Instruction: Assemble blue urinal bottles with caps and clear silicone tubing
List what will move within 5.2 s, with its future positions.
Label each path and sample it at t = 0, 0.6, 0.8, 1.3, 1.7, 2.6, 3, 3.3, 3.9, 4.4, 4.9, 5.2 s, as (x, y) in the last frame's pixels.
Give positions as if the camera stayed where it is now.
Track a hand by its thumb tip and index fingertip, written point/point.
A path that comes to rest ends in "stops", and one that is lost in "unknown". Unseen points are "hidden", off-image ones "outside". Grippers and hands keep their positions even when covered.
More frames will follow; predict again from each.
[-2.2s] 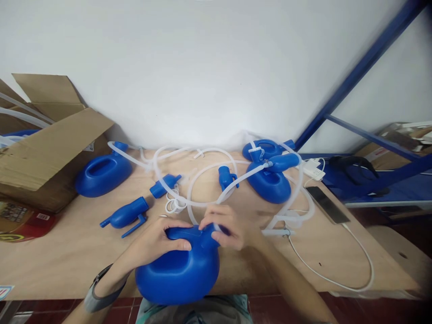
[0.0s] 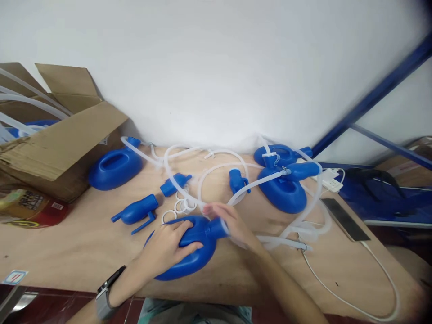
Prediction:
blue urinal bottle: (182, 248) (172, 249) (171, 243) (174, 234) (177, 233) (178, 232) (178, 232) (178, 232) (178, 231) (178, 232) stops
long blue funnel with handle: (138, 212) (138, 212) (138, 212) (138, 212) (138, 212) (138, 212) (138, 212) (138, 212) (138, 212) (138, 212) (144, 206) (142, 191)
white sealing ring: (225, 227) (213, 220) (213, 213) (214, 207) (216, 206) stops
translucent cap with strap: hidden (193, 188) (197, 182) (212, 172) (229, 223) (240, 213) (226, 206) (222, 206) (217, 203) (223, 194) (228, 185) (231, 178)
left hand: (199, 242)/(193, 228) (182, 239)/(179, 225) (183, 233)/(180, 220) (186, 225)/(182, 212) (188, 223)/(184, 210) (189, 224)/(184, 210) (189, 224)/(184, 209) (189, 225)/(185, 210) (189, 224)/(185, 209) (189, 224)/(185, 208) (148, 210)/(147, 193) (152, 199)/(140, 182)
right hand: (213, 202)/(203, 209) (187, 189)/(186, 191) (198, 180)/(196, 173) (221, 168)/(218, 164) (238, 192)/(229, 195) (241, 213)/(240, 204) (219, 203)/(211, 195) (226, 197)/(213, 198) (216, 205)/(207, 195) (232, 173)/(229, 169) (224, 170)/(218, 173) (231, 166)/(219, 166)

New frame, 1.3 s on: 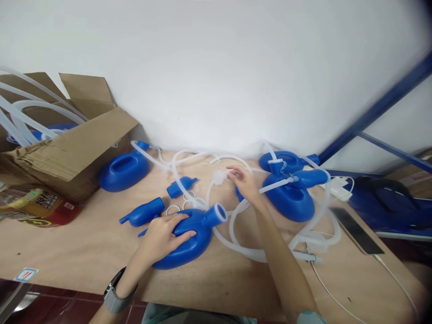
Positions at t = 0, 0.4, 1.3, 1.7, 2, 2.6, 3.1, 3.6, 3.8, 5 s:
long blue funnel with handle: (145, 213) (145, 213) (145, 213) (145, 213) (145, 213) (145, 213) (145, 213) (151, 209) (150, 194) (151, 199)
translucent cap with strap: (219, 177) (237, 229) (246, 219) (234, 211) (230, 211) (225, 209) (231, 199) (236, 191) (239, 184) hidden
left hand: (193, 229)/(189, 217) (195, 228)/(191, 214) (195, 228)/(190, 214) (196, 229)/(191, 214) (196, 229)/(191, 214) (196, 229)/(191, 214) (196, 228)/(191, 212) (155, 213)/(153, 196) (159, 202)/(148, 185) (160, 202)/(151, 189)
right hand: (227, 174)/(224, 169) (246, 198)/(236, 201) (247, 219)/(246, 211) (227, 208)/(218, 200) (233, 202)/(220, 203) (223, 210)/(213, 200) (238, 179)/(235, 175) (231, 176)/(224, 179) (239, 172)/(226, 171) (202, 201)/(196, 197)

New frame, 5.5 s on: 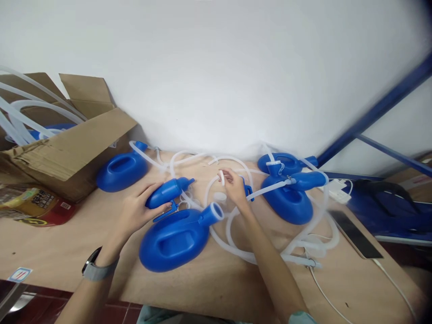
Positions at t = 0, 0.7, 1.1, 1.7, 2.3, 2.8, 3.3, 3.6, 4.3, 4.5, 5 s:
long blue funnel with handle: (163, 194) (216, 186) (211, 191) (202, 207) (197, 187) (189, 178) (204, 189) (210, 197) (209, 195) (207, 191) (193, 172)
white sealing ring: (222, 177) (235, 182) (233, 187) (229, 211) (218, 184) (207, 175) (224, 186) (232, 194) (228, 188) (227, 186) (207, 159)
translucent cap with strap: (220, 197) (220, 197) (220, 197) (220, 197) (220, 197) (221, 184) (228, 185) (235, 191) (230, 185) (229, 184) (210, 158)
left hand: (171, 202)/(164, 183) (218, 200)/(220, 172) (215, 201)/(216, 175) (208, 198)/(217, 193) (205, 198)/(207, 171) (199, 187)/(200, 164) (211, 202)/(210, 175) (217, 209)/(219, 181) (216, 206)/(219, 182) (213, 200)/(213, 175) (203, 174)/(194, 159)
right hand: (218, 175)/(214, 172) (240, 173)/(224, 170) (247, 196)/(218, 170) (208, 225)/(208, 184) (225, 181)/(221, 165) (221, 182)/(218, 172) (217, 194)/(220, 178) (214, 199)/(221, 169) (218, 188)/(213, 171) (224, 185)/(224, 163) (219, 187)/(216, 188)

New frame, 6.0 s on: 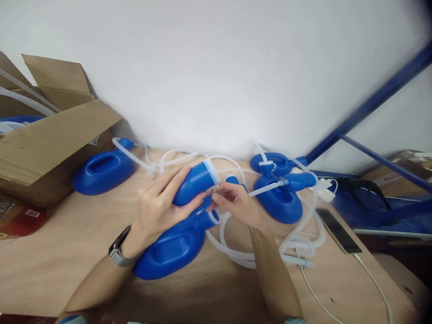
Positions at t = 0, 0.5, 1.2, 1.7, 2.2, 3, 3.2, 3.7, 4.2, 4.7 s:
long blue funnel with handle: (192, 184) (191, 183) (141, 181) (133, 200) (136, 199) (127, 209) stops
translucent cap with strap: (213, 170) (212, 170) (158, 171) (145, 190) (147, 189) (145, 193) hidden hidden hidden hidden
clear tube with connector cap: (163, 162) (163, 162) (163, 162) (163, 162) (163, 162) (186, 184) (169, 228) (179, 289) (159, 297) (169, 302)
left hand: (202, 191)/(194, 167) (200, 191)/(196, 166) (153, 178)/(146, 172) (139, 197)/(131, 190) (144, 189)/(138, 183) (139, 163)/(142, 151) (132, 175)/(141, 159) (147, 179)/(149, 172) (156, 202)/(157, 189) (177, 241)/(172, 220)
right hand: (210, 196)/(210, 200) (209, 199)/(209, 191) (211, 190)/(208, 188) (207, 211)/(200, 209) unknown

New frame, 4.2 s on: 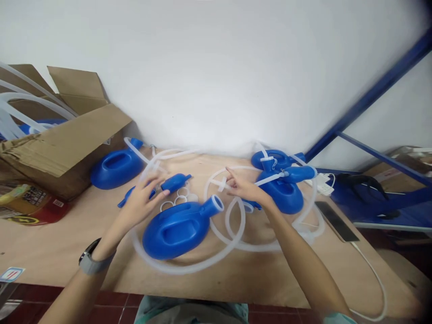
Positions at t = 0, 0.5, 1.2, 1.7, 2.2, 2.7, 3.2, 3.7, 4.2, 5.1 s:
blue urinal bottle: (178, 230) (184, 229) (182, 229) (182, 227) (181, 228) (181, 227) (181, 231) (181, 231) (179, 231) (184, 220)
clear tube with connector cap: (172, 268) (181, 267) (182, 278) (184, 277) (181, 290) (192, 276) (183, 282) (182, 286) (182, 288) (192, 281)
left hand: (167, 192)/(167, 182) (185, 227)/(180, 210) (185, 228)/(182, 211) (187, 230)/(183, 211) (187, 227)/(182, 213) (195, 199)/(194, 211) (204, 211)/(200, 215) (201, 213)/(201, 214) (194, 212)/(200, 214) (157, 178)/(154, 177)
right hand: (228, 193)/(220, 173) (230, 200)/(212, 192) (208, 221)/(209, 195) (208, 221)/(204, 198) (204, 211)/(204, 190) (203, 199)/(210, 202) (204, 201)/(206, 202) (202, 207)/(204, 201) (205, 207)/(209, 208) (210, 193)/(211, 186)

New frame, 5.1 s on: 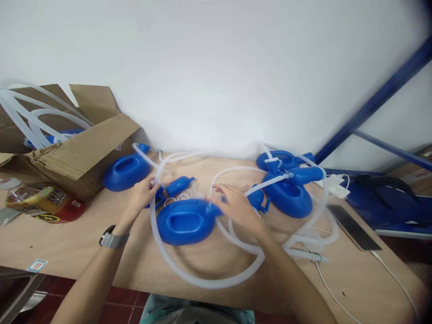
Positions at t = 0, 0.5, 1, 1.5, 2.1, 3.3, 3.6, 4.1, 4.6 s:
long blue funnel with handle: (157, 195) (157, 195) (157, 195) (154, 176) (150, 138) (180, 156) (187, 160) (209, 165) (197, 161)
translucent cap with strap: hidden hidden hidden hidden (120, 134) (153, 147) (160, 150) (191, 155) (172, 152)
clear tube with connector cap: (192, 281) (231, 256) (261, 265) (342, 222) (276, 223) (264, 229) stops
left hand: (160, 181)/(159, 180) (219, 268)/(239, 240) (166, 240)/(179, 216) unknown
right hand: (209, 194)/(211, 188) (267, 130)/(261, 136) (311, 116)/(302, 122) (284, 156)/(282, 157) (245, 170)/(240, 166) (234, 174)/(230, 165) (227, 178)/(220, 176) (231, 177)/(227, 180) (241, 175)/(231, 173)

